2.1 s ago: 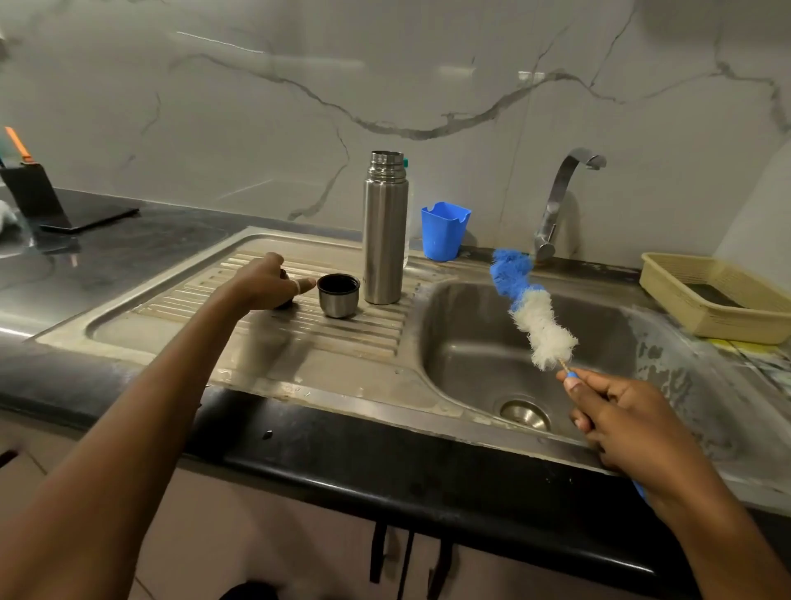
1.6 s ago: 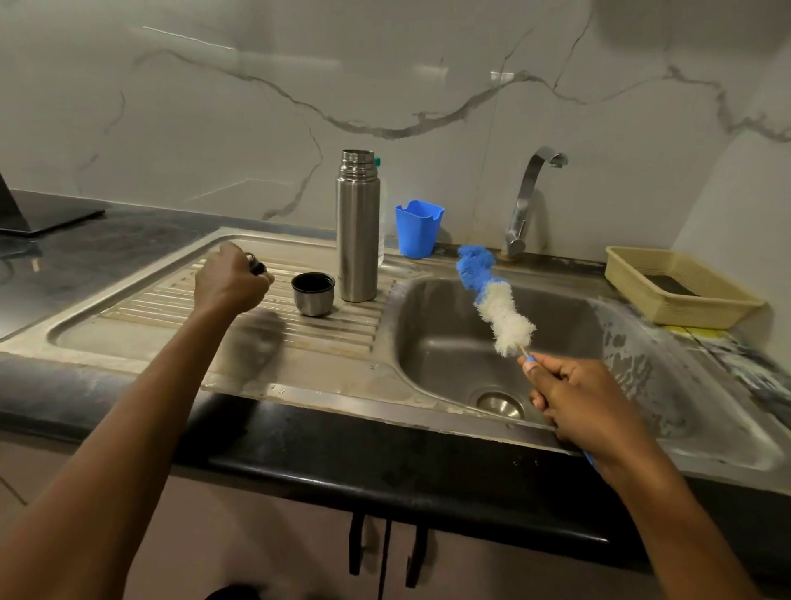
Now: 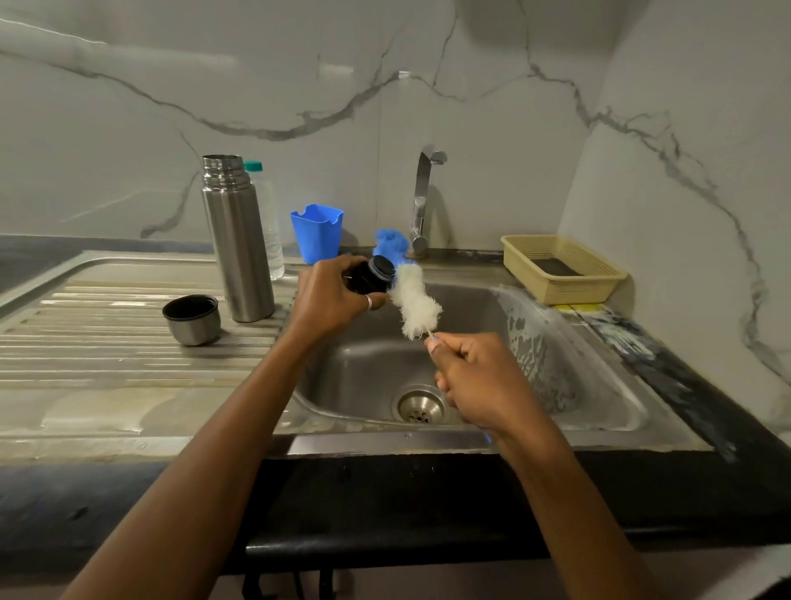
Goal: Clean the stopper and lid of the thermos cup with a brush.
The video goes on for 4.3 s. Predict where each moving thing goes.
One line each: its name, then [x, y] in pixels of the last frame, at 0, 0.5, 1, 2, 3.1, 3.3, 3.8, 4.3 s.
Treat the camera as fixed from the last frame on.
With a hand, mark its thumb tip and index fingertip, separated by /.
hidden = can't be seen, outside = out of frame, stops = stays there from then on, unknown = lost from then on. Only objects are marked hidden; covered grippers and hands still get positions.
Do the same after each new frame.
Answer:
blue and white bottle brush: [418, 308] [422, 324] [411, 330] [414, 321] [408, 307] [408, 317] [420, 321] [416, 317]
black thermos stopper: [370, 275] [361, 289] [358, 284] [351, 263] [360, 274] [359, 275] [354, 264] [376, 265]
left hand: [385, 300]/[368, 262] [373, 312]/[359, 300] [373, 306]/[356, 278] [365, 272]/[364, 270] [364, 261]/[359, 269] [359, 261]/[355, 270] [348, 258]/[344, 264] [377, 274]/[366, 256]
right hand: [433, 337]/[432, 360] [439, 374]/[432, 359] [436, 394]/[433, 336] [442, 422]/[437, 361] [434, 366]/[434, 307] [430, 384]/[430, 325] [441, 353]/[424, 345] [435, 354]/[418, 353]

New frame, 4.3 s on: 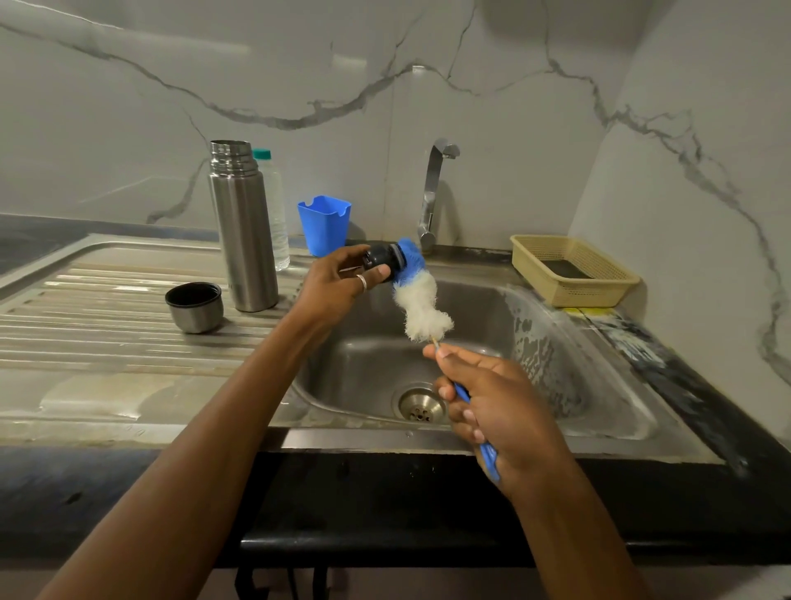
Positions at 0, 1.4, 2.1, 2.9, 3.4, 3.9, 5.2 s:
blue and white bottle brush: [423, 313] [425, 317] [431, 310] [428, 314] [417, 317] [397, 310] [414, 319]
black thermos stopper: [383, 259] [379, 256] [382, 262] [367, 262] [366, 265] [351, 262] [361, 261]
left hand: [384, 268]/[374, 249] [360, 245]/[372, 255] [359, 249]/[386, 262] [345, 240]/[371, 257] [356, 243]/[370, 250] [345, 241]/[358, 249] [354, 244]/[359, 246]
right hand: [441, 352]/[423, 350] [440, 367]/[419, 358] [445, 359]/[422, 355] [449, 364]/[428, 358] [432, 365]/[421, 370] [413, 355]/[401, 350] [429, 355]/[411, 376]

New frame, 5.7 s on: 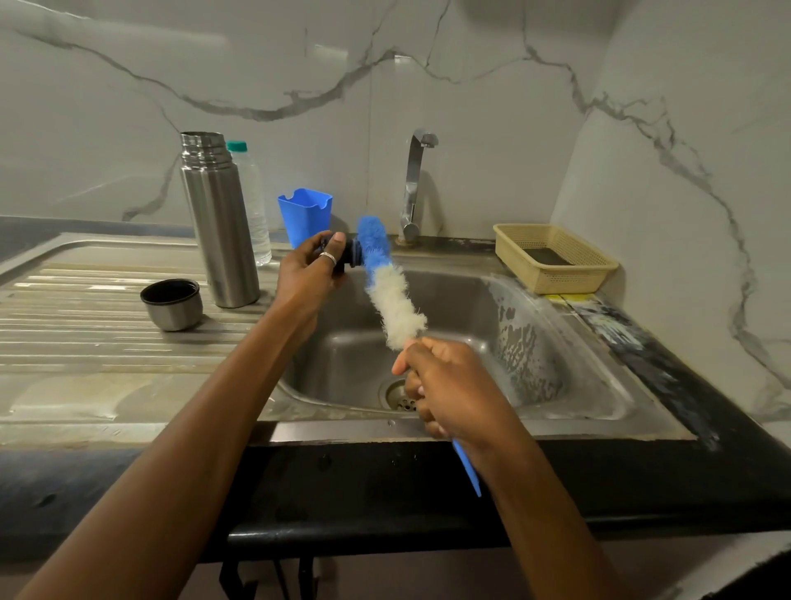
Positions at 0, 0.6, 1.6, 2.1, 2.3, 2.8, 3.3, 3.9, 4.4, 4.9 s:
blue and white bottle brush: [398, 313] [409, 316] [398, 338] [408, 320] [412, 345] [399, 322] [408, 301] [416, 321] stops
left hand: [340, 235]/[341, 235] [367, 275]/[332, 228] [361, 280]/[326, 216] [367, 281]/[337, 231] [361, 282]/[348, 244] [359, 284]/[345, 253] [373, 277]/[353, 238] [371, 271]/[345, 238] [365, 270]/[338, 241] [362, 251]/[336, 244]
right hand: [410, 354]/[393, 371] [424, 348]/[423, 385] [403, 378]/[404, 374] [415, 357]/[417, 350] [411, 381]/[416, 380] [408, 362]/[410, 352] [413, 333]/[416, 335] [425, 352]/[426, 373] [418, 362]/[422, 405] [427, 357]/[414, 389]

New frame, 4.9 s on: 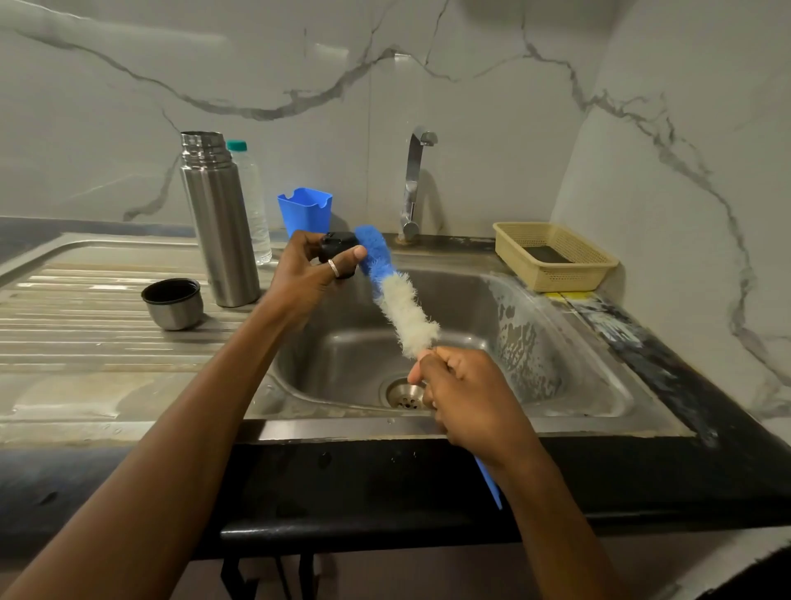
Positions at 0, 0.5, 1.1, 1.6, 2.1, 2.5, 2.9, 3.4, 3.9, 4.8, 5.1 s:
blue and white bottle brush: [409, 320] [404, 318] [397, 323] [391, 334] [392, 333] [398, 331] [392, 320] [387, 313] [405, 314] [376, 310] [323, 313]
black thermos stopper: [339, 252] [343, 263] [338, 251] [327, 259] [329, 265] [335, 264] [335, 267] [335, 268] [342, 262] [293, 289] [160, 295]
left hand: [361, 250]/[335, 244] [337, 251]/[350, 248] [356, 266]/[333, 242] [350, 269]/[328, 257] [351, 282]/[328, 252] [364, 278]/[333, 247] [350, 285]/[317, 239] [346, 291]/[313, 222] [350, 285]/[319, 218] [314, 304]/[286, 265] [190, 304]/[149, 275]
right hand: [426, 356]/[413, 387] [419, 360]/[403, 382] [410, 358]/[395, 388] [400, 367]/[402, 400] [398, 367]/[399, 380] [400, 363]/[403, 372] [399, 353]/[402, 360] [393, 347]/[398, 348] [420, 342]/[413, 372] [387, 340]/[381, 367] [336, 346]/[334, 375]

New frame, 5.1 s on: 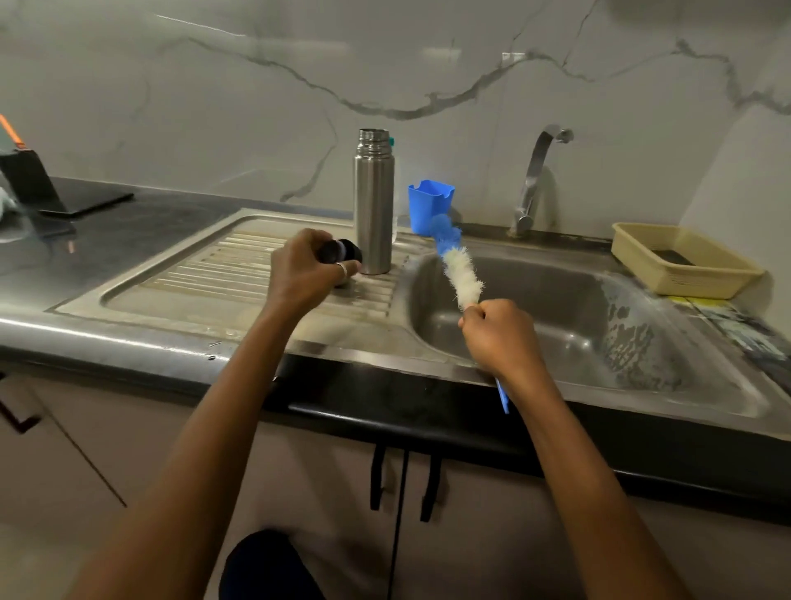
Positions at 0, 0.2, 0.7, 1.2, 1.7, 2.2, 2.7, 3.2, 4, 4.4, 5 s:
blue and white bottle brush: [463, 281] [442, 280] [443, 284] [442, 283] [457, 278] [542, 295] [525, 286] [525, 273] [532, 283] [531, 280] [519, 297]
black thermos stopper: [339, 254] [290, 250] [286, 258] stops
steel thermos cup lid: [339, 277] [339, 277] [339, 277] [339, 277] [365, 241] [480, 246] [476, 248] [476, 240] [482, 247] [480, 243] [465, 249]
left hand: [358, 263]/[329, 238] [312, 258]/[288, 246] [297, 261]/[278, 257] [335, 227]/[312, 220] [387, 251]/[360, 241] [496, 276]/[475, 234] [494, 275]/[479, 230] [499, 262]/[472, 241] [506, 266]/[477, 278] [499, 251]/[476, 269] [472, 223]/[474, 234]
right hand: [471, 309]/[466, 333] [452, 306]/[450, 331] [453, 306]/[450, 328] [453, 307]/[450, 329] [464, 304]/[456, 330] [548, 328]/[547, 355] [531, 313]/[526, 335] [532, 299]/[526, 316] [539, 310]/[535, 321] [538, 307]/[533, 324] [520, 329]/[526, 360]

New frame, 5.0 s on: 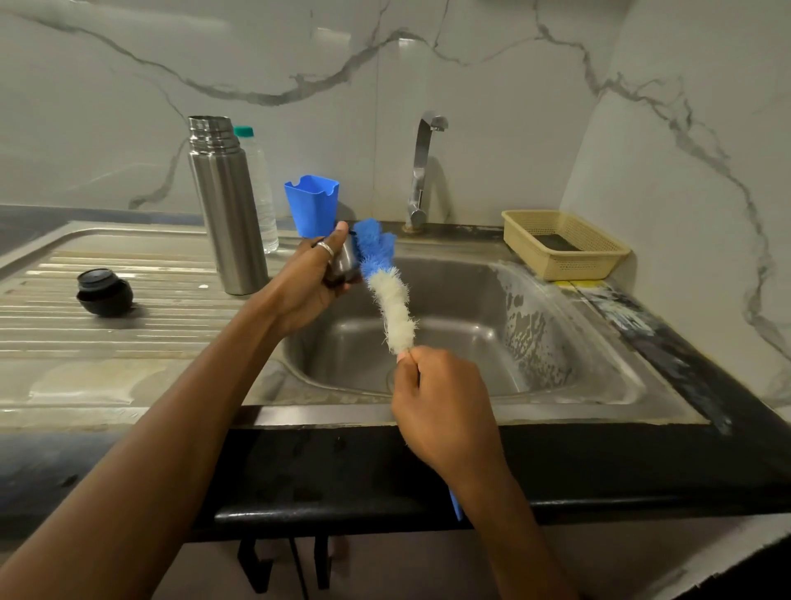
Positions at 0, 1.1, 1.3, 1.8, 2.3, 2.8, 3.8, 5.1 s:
blue and white bottle brush: [395, 315] [390, 301] [376, 307] [389, 263] [397, 264] [392, 267] stops
steel thermos cup lid: [342, 257] [343, 254] [335, 252] [339, 231] [341, 237] [337, 237] stops
left hand: [345, 227]/[355, 237] [340, 229]/[350, 235] [334, 226]/[348, 232] [332, 206]/[340, 212] [329, 215]/[341, 216] [328, 210]/[343, 212] [322, 215]/[343, 217] [320, 221]/[338, 216]
right hand: [402, 352]/[407, 391] [399, 332]/[401, 368] [383, 344]/[386, 382] [401, 293]/[410, 319] [408, 288]/[420, 315] [407, 297]/[419, 327] [408, 300]/[415, 332] [410, 304]/[415, 333]

